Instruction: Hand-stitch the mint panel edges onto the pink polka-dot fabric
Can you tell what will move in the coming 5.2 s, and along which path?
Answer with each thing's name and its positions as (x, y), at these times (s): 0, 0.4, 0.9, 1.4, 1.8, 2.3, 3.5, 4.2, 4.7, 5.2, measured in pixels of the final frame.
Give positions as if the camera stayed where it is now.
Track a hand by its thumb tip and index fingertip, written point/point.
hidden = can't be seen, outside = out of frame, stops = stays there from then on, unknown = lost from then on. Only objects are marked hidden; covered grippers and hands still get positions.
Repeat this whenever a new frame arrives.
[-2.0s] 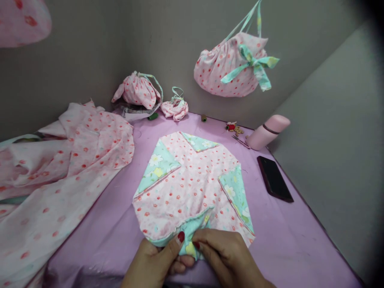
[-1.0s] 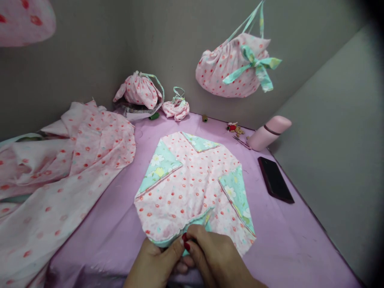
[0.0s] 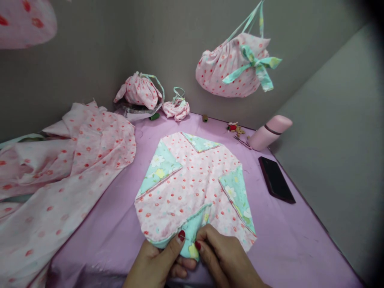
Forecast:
sewing needle with thread: (194, 242) (198, 238) (204, 231) (211, 224) (204, 227) (213, 225) (193, 242) (191, 242) (190, 242) hidden
left hand: (190, 232)/(193, 237) (193, 235)/(194, 245) (194, 234)/(191, 253) (191, 235)/(191, 240) (188, 229)/(184, 231) (184, 226)/(179, 234) (188, 231)/(188, 242) (188, 233)/(190, 243) (188, 232)/(189, 241) (187, 232)/(188, 239)
right hand: (201, 243)/(197, 252) (197, 241)/(192, 241) (194, 239)/(190, 255) (215, 225)/(210, 231) (210, 225)/(204, 232) (219, 228)/(214, 229) (205, 246)/(196, 255) (201, 247)/(191, 255) (201, 245)/(190, 251) (196, 241)/(189, 249)

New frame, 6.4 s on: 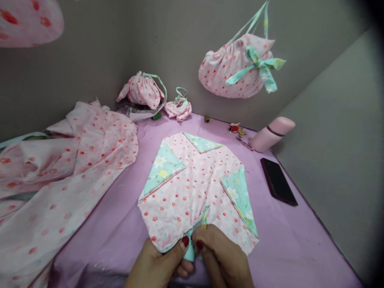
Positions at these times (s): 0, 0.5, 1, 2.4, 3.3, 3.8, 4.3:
sewing needle with thread: hidden (209, 229) (197, 236) (189, 238) (193, 236) (195, 235) hidden
left hand: (192, 235)/(194, 246) (192, 234)/(193, 236) (187, 231)/(183, 235) (188, 231)/(189, 241) (189, 232)/(192, 241) stops
right hand: (202, 243)/(193, 253) (213, 231)/(208, 231) (207, 239)/(200, 247) (198, 243)/(191, 253) (197, 240)/(190, 251) (199, 238)/(195, 241) (192, 235)/(187, 238)

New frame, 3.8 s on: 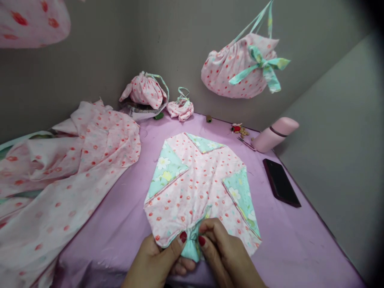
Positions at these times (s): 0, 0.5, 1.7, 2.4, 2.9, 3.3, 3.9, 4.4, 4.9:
sewing needle with thread: (197, 235) hidden (200, 226) (198, 235) (191, 240) (189, 240) hidden hidden hidden
left hand: (190, 232)/(194, 241) (191, 233)/(194, 243) (192, 236)/(196, 244) (188, 234)/(186, 238) (184, 230)/(184, 237) (185, 231)/(186, 238) (186, 230)/(187, 242) (190, 232)/(193, 242) (191, 234)/(192, 247)
right hand: (201, 238)/(197, 241) (194, 235)/(189, 238) (205, 229)/(200, 234) (207, 238)/(201, 247) (202, 244)/(192, 252) (201, 245)/(190, 252) (199, 244)/(191, 251) (195, 242)/(189, 248) (193, 237)/(186, 237)

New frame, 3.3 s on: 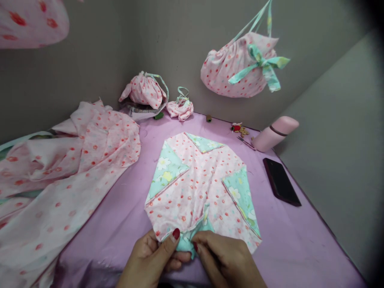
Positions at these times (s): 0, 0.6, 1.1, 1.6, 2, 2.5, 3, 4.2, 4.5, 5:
sewing needle with thread: (190, 239) hidden hidden hidden hidden (197, 230) (202, 233) (185, 236) stops
left hand: (185, 230)/(186, 237) (186, 230)/(187, 241) (190, 232)/(193, 241) (191, 233)/(192, 246) (191, 234)/(192, 241) (189, 234)/(190, 242) (190, 234)/(189, 245) (183, 229)/(185, 240) stops
right hand: (201, 245)/(190, 251) (199, 243)/(191, 251) (195, 241)/(189, 247) (193, 237)/(187, 237) (192, 239)/(187, 246) (202, 230)/(196, 236) (209, 237)/(205, 236) (197, 247)/(187, 259) (197, 246)/(187, 255) (197, 245)/(184, 245)

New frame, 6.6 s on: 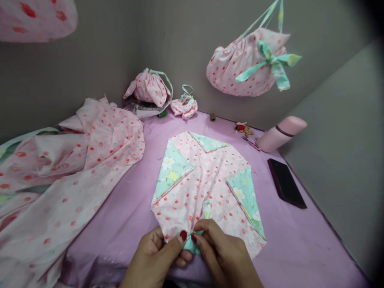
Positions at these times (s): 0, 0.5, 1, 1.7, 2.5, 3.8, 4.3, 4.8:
pink polka-dot fabric with mint panels: (206, 192) (206, 192) (207, 192) (206, 192) (206, 192) (204, 192) (198, 182) (199, 182)
sewing needle with thread: (191, 234) hidden hidden (198, 222) (200, 220) hidden hidden hidden
right hand: (199, 235)/(193, 238) (196, 236)/(192, 237) (197, 236)/(190, 246) (201, 226)/(196, 236) (205, 222)/(204, 228) (257, 203)/(259, 212) (259, 185)/(258, 190) (249, 166)/(249, 165)

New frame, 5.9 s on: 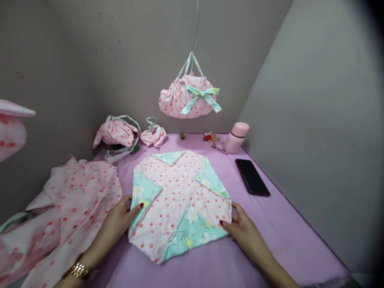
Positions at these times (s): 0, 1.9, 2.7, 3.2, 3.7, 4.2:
right hand: (224, 216)/(226, 201) (229, 246)/(220, 228) (224, 271)/(210, 242) (212, 241)/(202, 231) (185, 235)/(181, 223) (186, 236)/(182, 224)

